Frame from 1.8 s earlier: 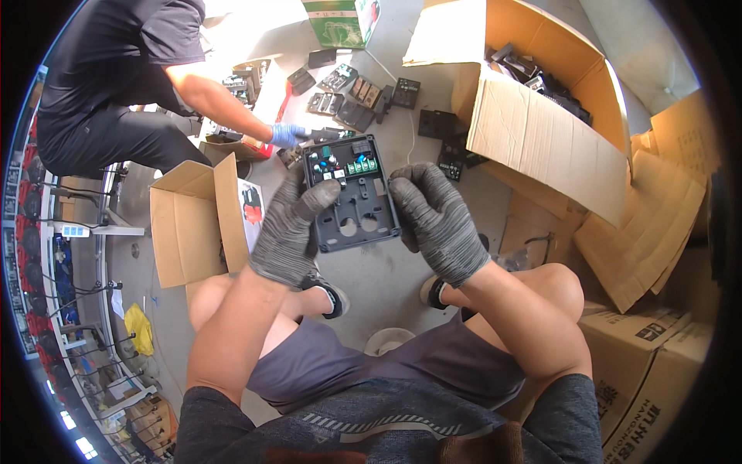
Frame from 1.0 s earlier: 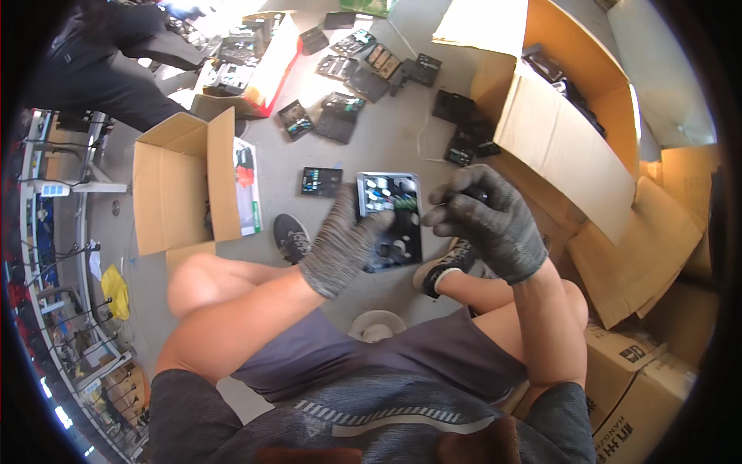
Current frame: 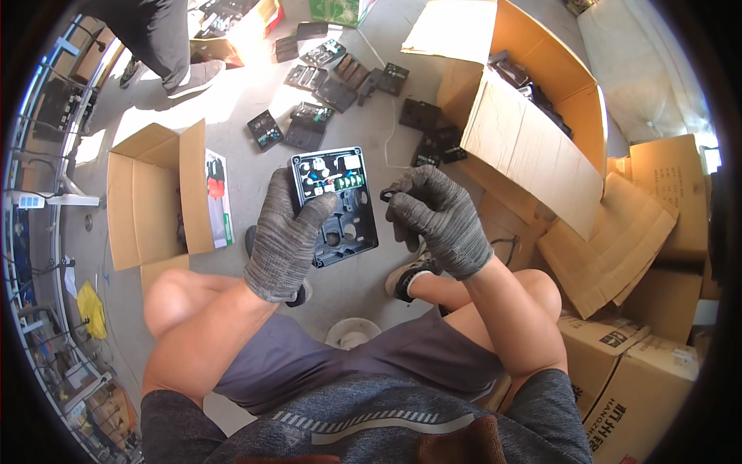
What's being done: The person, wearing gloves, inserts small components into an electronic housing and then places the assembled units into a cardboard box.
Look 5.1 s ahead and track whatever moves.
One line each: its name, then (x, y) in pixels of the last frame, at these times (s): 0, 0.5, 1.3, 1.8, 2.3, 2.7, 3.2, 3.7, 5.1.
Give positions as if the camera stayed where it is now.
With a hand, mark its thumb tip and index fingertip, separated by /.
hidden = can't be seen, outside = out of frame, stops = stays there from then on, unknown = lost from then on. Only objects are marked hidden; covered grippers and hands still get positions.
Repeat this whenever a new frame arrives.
black electronic housing with circuit board: (336, 205) (346, 224) (330, 211) (328, 207) (323, 213) (327, 223) (329, 218) (331, 220) (332, 223)
black plastic cable gland: hidden hidden (405, 189) (381, 202) (372, 216) (372, 225) (374, 224) (376, 224) (383, 229)
small black lock nut: (386, 195) (365, 228) hidden hidden hidden hidden hidden hidden hidden
left hand: (332, 193)/(320, 169) (344, 213)/(340, 192) (346, 205)/(329, 176) (347, 205)/(327, 167) (350, 211)/(321, 172) (359, 225)/(321, 175) (361, 219)/(321, 170) (364, 225)/(324, 171) (363, 238)/(304, 162)
right hand: (399, 193)/(395, 198) (397, 233)/(371, 224) (394, 196)/(387, 182) (378, 213)/(383, 188) (373, 228)/(372, 207) (371, 221)/(373, 244) (375, 222)/(377, 223) (377, 229)/(378, 224) (375, 230)/(376, 242)

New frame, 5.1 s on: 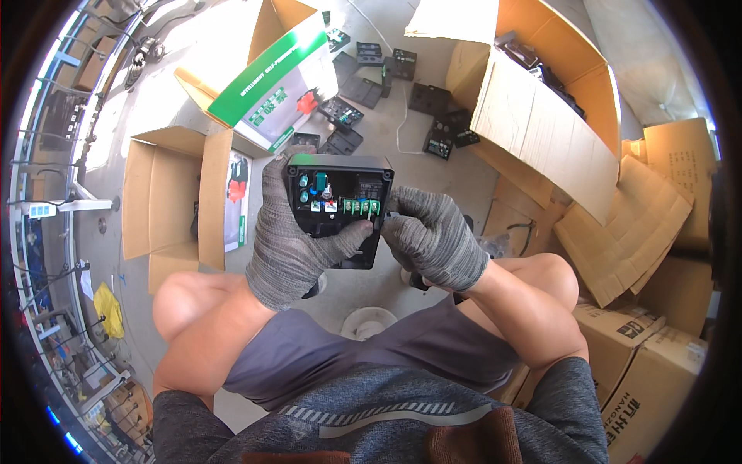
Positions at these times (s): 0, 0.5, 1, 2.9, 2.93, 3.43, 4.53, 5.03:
black electronic housing with circuit board: (339, 211) (329, 211) (155, 192) hidden hidden hidden hidden hidden
black electronic housing with circuit board: hidden hidden (307, 186) (307, 186) (307, 186) (307, 186) (341, 140) (362, 170)
green and white cardboard box: (267, 79) (267, 79) (267, 79) (234, 415) (231, 410) (240, 404) stops
left hand: (371, 226)/(307, 150) (359, 232)/(299, 151) (159, 184)/(151, 169) (241, 438)/(230, 441) (225, 432)/(215, 435) (288, 171)/(278, 144) (304, 115)/(314, 103) (364, 107)/(389, 119)
right hand: (383, 217)/(386, 229) (374, 215)/(377, 236) (391, 192)/(380, 193) (396, 211)/(394, 201) (396, 215)/(395, 204) (389, 270)/(392, 257) (412, 156)/(414, 132) (406, 163)/(407, 122)

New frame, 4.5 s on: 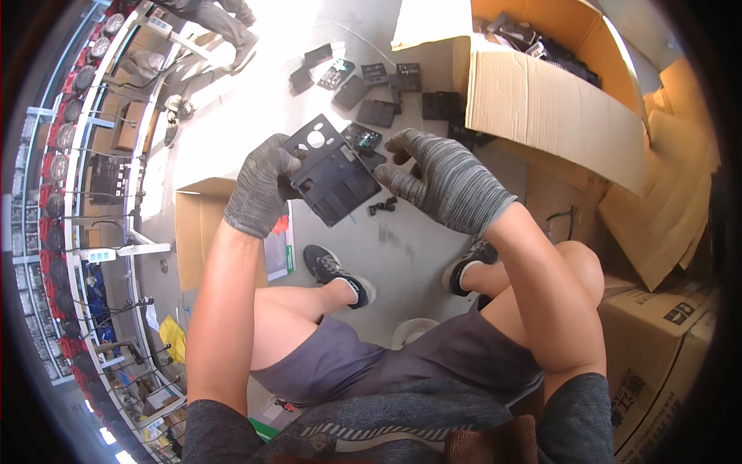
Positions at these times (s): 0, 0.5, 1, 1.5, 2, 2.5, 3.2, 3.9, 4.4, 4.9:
black electronic housing with circuit board: (329, 172) (332, 198) (254, 146) (248, 128) (301, 140) (306, 152) (311, 154) (317, 155) (318, 158) (312, 169)
black plastic cable gland: hidden hidden hidden hidden (349, 145) (344, 158) (348, 158) (353, 164) (350, 167) (356, 159)
left hand: (295, 158)/(306, 144) (320, 146)/(364, 144) (234, 135)/(230, 118) (260, 124)/(272, 111) (338, 165)/(321, 132) (342, 180)/(330, 148) (345, 178)/(332, 147) (348, 183)/(338, 150) (348, 183)/(336, 152) (314, 163)/(319, 135)
right hand: (390, 172)/(393, 149) (382, 181)/(362, 147) (415, 205)/(414, 199) (431, 182)/(432, 179) (355, 131)/(354, 123) (346, 145)/(346, 150) (352, 135)/(353, 138) (357, 142)/(356, 159) (355, 144)/(354, 167) (361, 157)/(372, 163)

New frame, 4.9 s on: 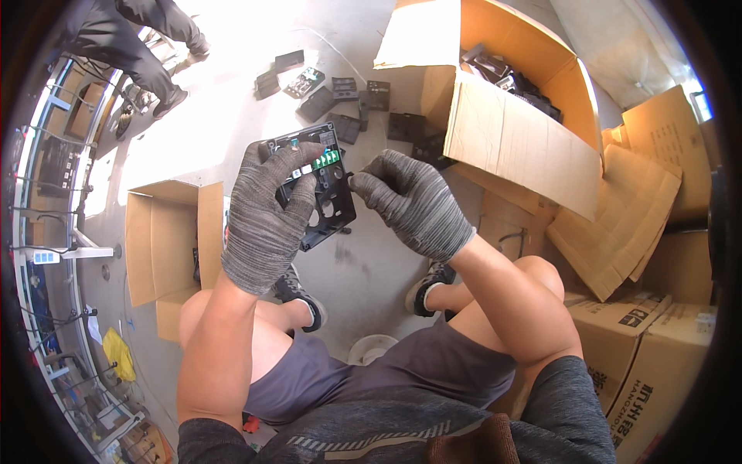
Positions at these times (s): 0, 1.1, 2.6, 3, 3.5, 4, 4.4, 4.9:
black plastic cable gland: (350, 179) hidden (354, 181) (355, 192) (353, 189) (358, 192) (360, 193) hidden
left hand: (310, 178)/(320, 148) (334, 187)/(285, 143) (329, 181)/(274, 128) (339, 190)/(281, 125) (337, 187)/(279, 123) (341, 193)/(280, 124) (345, 195)/(282, 125) (353, 202)/(277, 113)
right hand: (358, 177)/(365, 184) (372, 172)/(369, 179) (361, 191)/(352, 162) (359, 186)/(354, 186) (360, 211)/(355, 179) (361, 207)/(359, 184) (361, 202)/(360, 181) (361, 212)/(354, 212)

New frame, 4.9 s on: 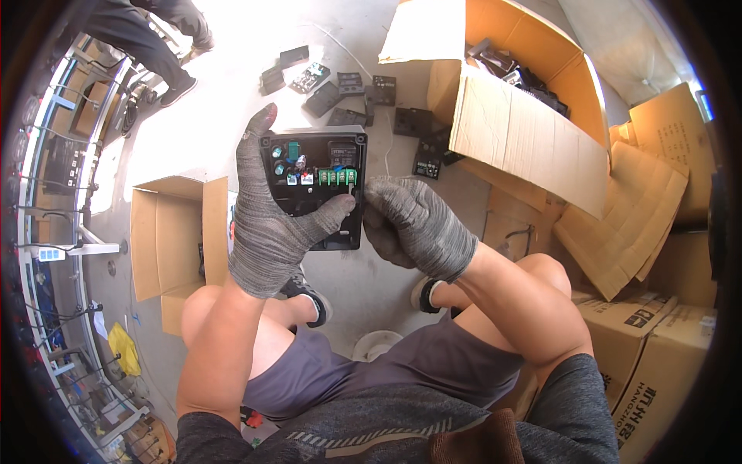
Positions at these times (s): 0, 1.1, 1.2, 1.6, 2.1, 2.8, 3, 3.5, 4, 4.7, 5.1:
black plastic cable gland: hidden (350, 171) (353, 171) (365, 179) (362, 176) (364, 187) (358, 181) (364, 184) (370, 196) (367, 189) (368, 189)
black gland cap nut: hidden hidden hidden (385, 177) (387, 165) (373, 180) (367, 179) (375, 183) (378, 197) (377, 189) (378, 188)
left hand: (355, 197)/(278, 108) (337, 167)/(323, 128) (339, 169)/(316, 125) (346, 181)/(292, 132) (346, 181)/(278, 118) (355, 190)/(276, 116) (346, 183)/(276, 118) (351, 187)/(282, 118) (360, 198)/(289, 121) (356, 194)/(284, 120) (355, 195)/(282, 119)
right hand: (364, 207)/(356, 207) (400, 167)/(385, 150) (400, 165)/(382, 145) (387, 177)/(372, 172) (391, 167)/(376, 155) (383, 180)/(367, 166) (381, 178)/(367, 163) (383, 194)/(371, 164) (382, 178)/(375, 187) (389, 182)/(380, 137) (378, 193)/(375, 159)

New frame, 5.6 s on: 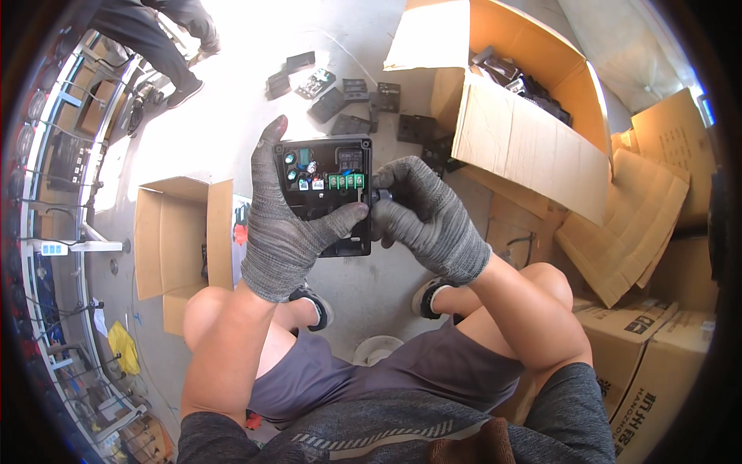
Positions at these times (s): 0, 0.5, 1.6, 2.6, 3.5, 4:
black electronic housing with circuit board: (325, 197) (331, 204) (184, 182) hidden hidden hidden
black plastic cable gland: (376, 196) (380, 203) (209, 174) hidden hidden hidden
black gland cap nut: (384, 196) (389, 203) (215, 172) hidden hidden hidden
black plastic cable gland: hidden hidden (334, 239) (343, 231) (388, 173) (381, 196)
left hand: (366, 209)/(289, 117) (371, 216)/(297, 126) (193, 173)/(171, 151) (336, 229)/(338, 220) (374, 189)/(370, 141) (375, 210)/(369, 168)
right hand: (377, 203)/(375, 183) (379, 211)/(385, 189) (389, 187)/(378, 183) (412, 268)/(412, 253) (394, 180)/(402, 162) (392, 213)/(390, 187)

